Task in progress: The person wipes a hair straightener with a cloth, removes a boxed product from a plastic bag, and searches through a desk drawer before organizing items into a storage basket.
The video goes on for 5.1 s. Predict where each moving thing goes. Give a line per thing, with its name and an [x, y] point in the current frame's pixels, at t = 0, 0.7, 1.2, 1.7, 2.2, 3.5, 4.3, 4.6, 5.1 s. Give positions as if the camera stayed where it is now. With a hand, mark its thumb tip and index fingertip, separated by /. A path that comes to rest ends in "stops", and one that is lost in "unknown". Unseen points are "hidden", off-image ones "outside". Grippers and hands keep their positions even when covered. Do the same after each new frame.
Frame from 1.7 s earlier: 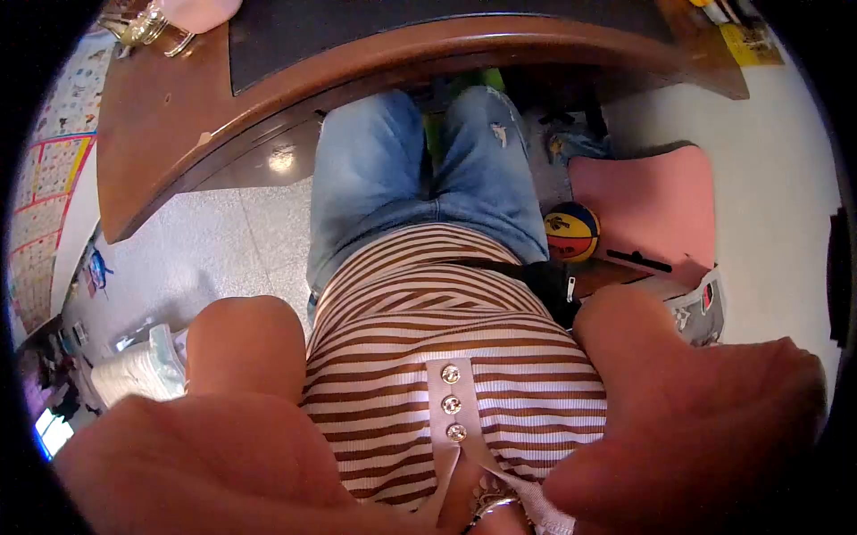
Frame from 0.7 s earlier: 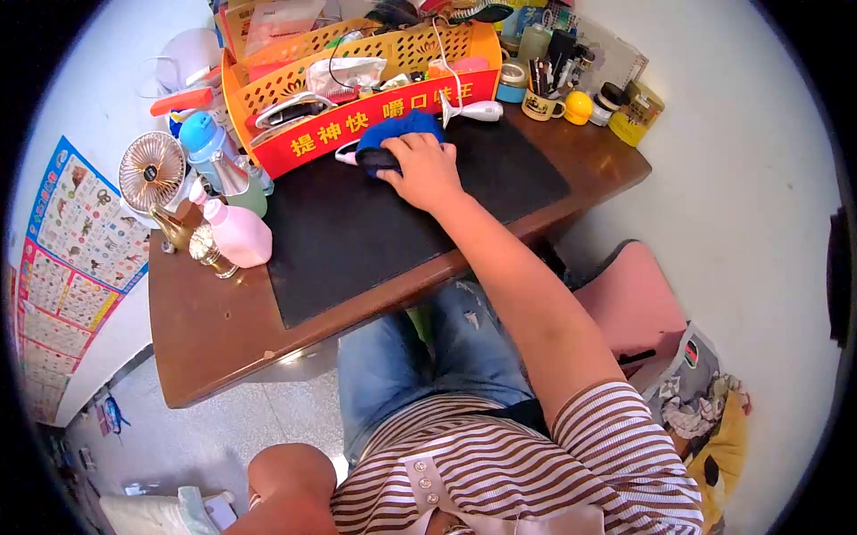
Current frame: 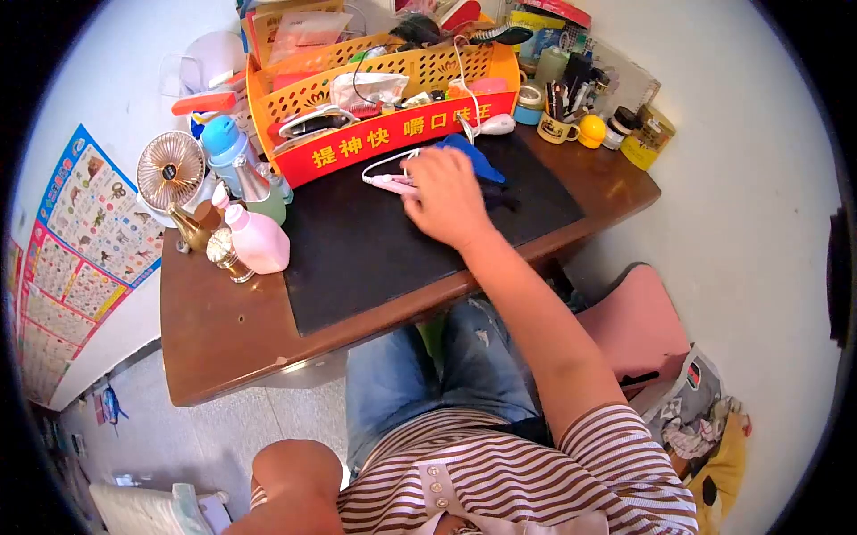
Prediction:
pink hair straightener with white cord: [404, 185] [405, 203] [283, 44] [311, 107] [298, 128] [275, 146] [305, 151] [319, 163] [371, 188]
blue cloth: [479, 167] [469, 170] [533, 166] stops
white fishtail-shaped massager: [489, 126] [489, 126] [427, 158] stops
right hand: [414, 193]/[407, 166] [474, 170]/[484, 177] [440, 156]/[437, 133] [422, 84]/[402, 91] [382, 118]/[373, 111] [352, 194]/[343, 162] [358, 169]/[349, 147] [409, 153]/[402, 132] [495, 282]/[496, 275]

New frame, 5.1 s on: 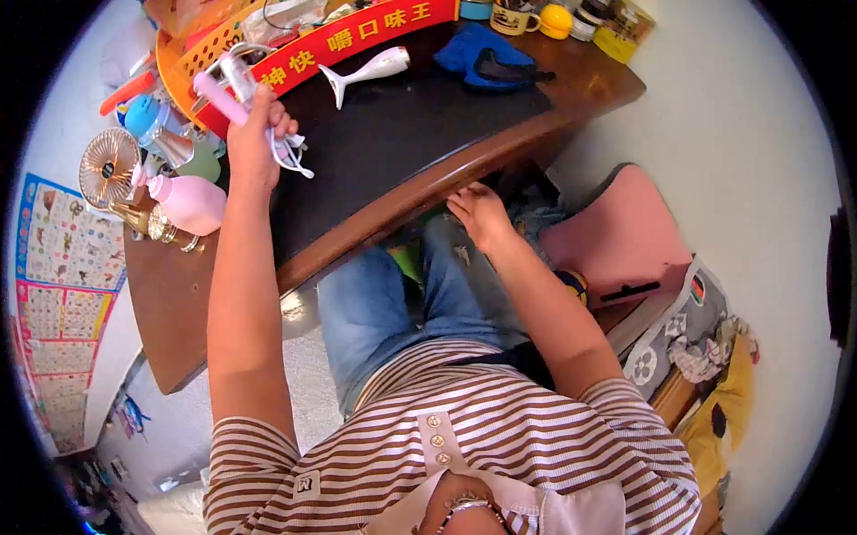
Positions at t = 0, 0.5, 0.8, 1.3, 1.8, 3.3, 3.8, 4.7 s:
pink hair straightener with white cord: [244, 110] [233, 121] [237, 121] [269, 140] [271, 141] [249, 111] [253, 117] [275, 157]
wooden desk drawer: [435, 210] [421, 216] [437, 250] [448, 276] stops
left hand: [264, 85]/[271, 99] [246, 93]/[254, 106] [251, 93]/[257, 102] [254, 87]/[260, 105] [259, 90]/[265, 103] [271, 86]/[274, 104] stops
right hand: [464, 192]/[464, 183] [456, 189]/[452, 176] [480, 233]/[481, 217] [474, 280]/[473, 283] [446, 266]/[454, 264] [544, 175]/[549, 180] [513, 196]/[509, 189] [379, 236]/[381, 232]

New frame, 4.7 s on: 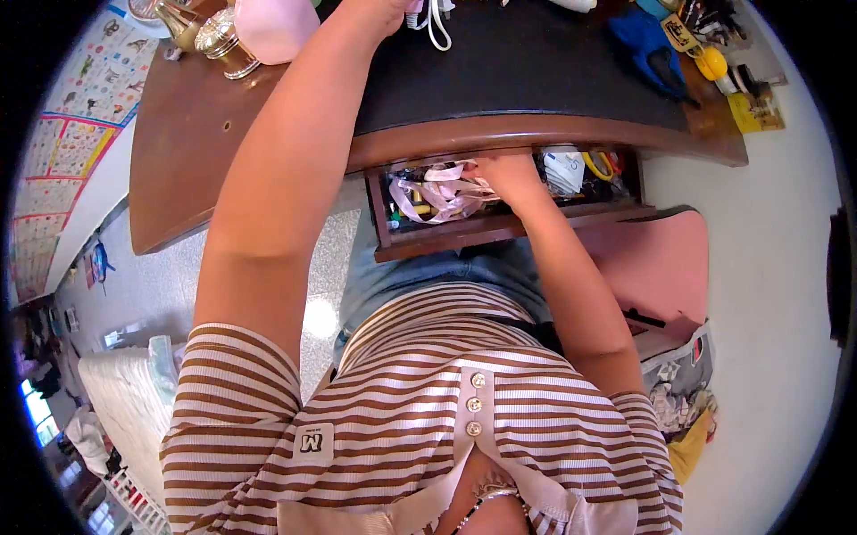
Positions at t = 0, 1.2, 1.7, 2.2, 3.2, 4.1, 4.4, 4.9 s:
pink hair straightener with white cord: [418, 11] [418, 12] outside outside outside outside outside outside
wooden desk drawer: [512, 229] [512, 229] [512, 229] [515, 229] [489, 165] hidden hidden hidden
red and white box: hidden [507, 169] [477, 176] [477, 176] hidden hidden hidden hidden
right hand: [466, 152]/[467, 149] [540, 157]/[544, 161] [494, 277]/[495, 275] [505, 232]/[502, 242] [492, 165]/[480, 169] outside outside outside

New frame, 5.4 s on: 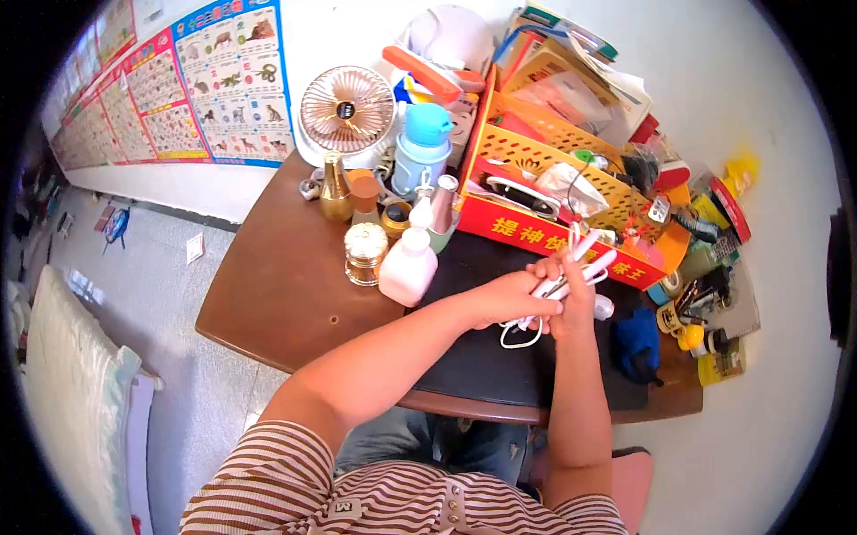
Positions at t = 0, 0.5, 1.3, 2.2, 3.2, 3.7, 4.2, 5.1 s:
pink hair straightener with white cord: [562, 278] [584, 280] [591, 136] [658, 166] [629, 116] hidden hidden hidden
left hand: [562, 309]/[559, 307] [558, 305]/[543, 304] [554, 294]/[553, 299] stops
right hand: [567, 251]/[562, 264] [594, 255]/[582, 252] [582, 146]/[599, 139] [649, 145]/[651, 149] [598, 100]/[611, 98] [586, 112]/[599, 104] [586, 122]/[598, 107] [633, 98]/[655, 73]

